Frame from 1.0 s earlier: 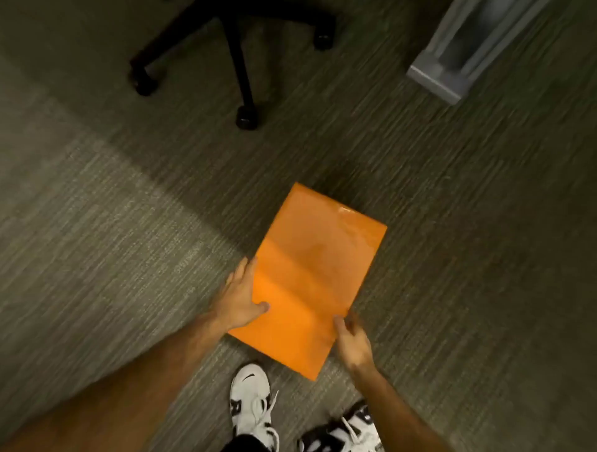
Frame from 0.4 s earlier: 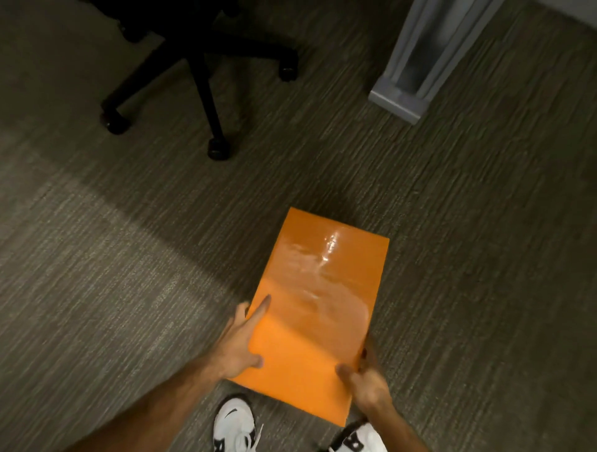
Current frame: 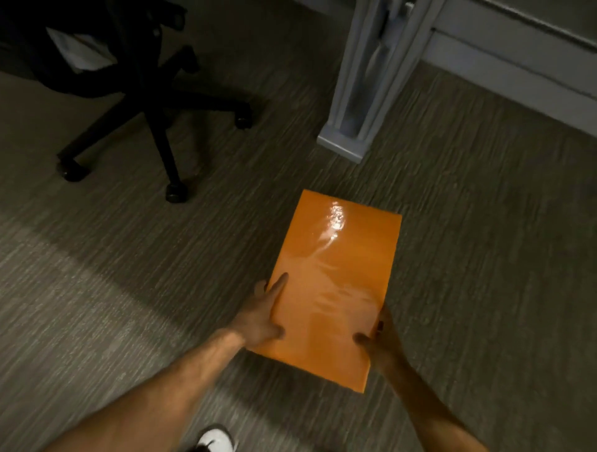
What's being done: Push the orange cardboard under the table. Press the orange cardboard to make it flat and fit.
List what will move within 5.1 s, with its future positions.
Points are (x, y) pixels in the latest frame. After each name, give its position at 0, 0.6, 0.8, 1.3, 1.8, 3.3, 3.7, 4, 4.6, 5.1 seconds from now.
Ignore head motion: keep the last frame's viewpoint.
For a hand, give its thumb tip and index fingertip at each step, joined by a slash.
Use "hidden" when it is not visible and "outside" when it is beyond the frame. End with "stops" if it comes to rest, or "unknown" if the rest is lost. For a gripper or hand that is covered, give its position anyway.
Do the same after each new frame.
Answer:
orange cardboard box: (329, 287) (374, 231) (374, 233) (377, 225) (390, 202) (398, 188) (397, 187) (396, 179) stops
left hand: (285, 336)/(283, 273) (339, 252)/(345, 214) (352, 266)/(357, 232) (352, 276)/(364, 233) (370, 240)/(382, 201) (371, 214)/(374, 167) (365, 212)/(367, 167) (365, 203)/(367, 158) (366, 190)/(378, 180) (371, 204)/(378, 180)
right hand: (358, 343)/(377, 308) (391, 265)/(413, 245) (369, 262)/(384, 241) (356, 263)/(368, 242) (373, 228)/(386, 209) (397, 231)/(427, 206) (392, 222)/(424, 202) (391, 210)/(424, 191) (395, 211)/(405, 190) (401, 207)/(404, 188)

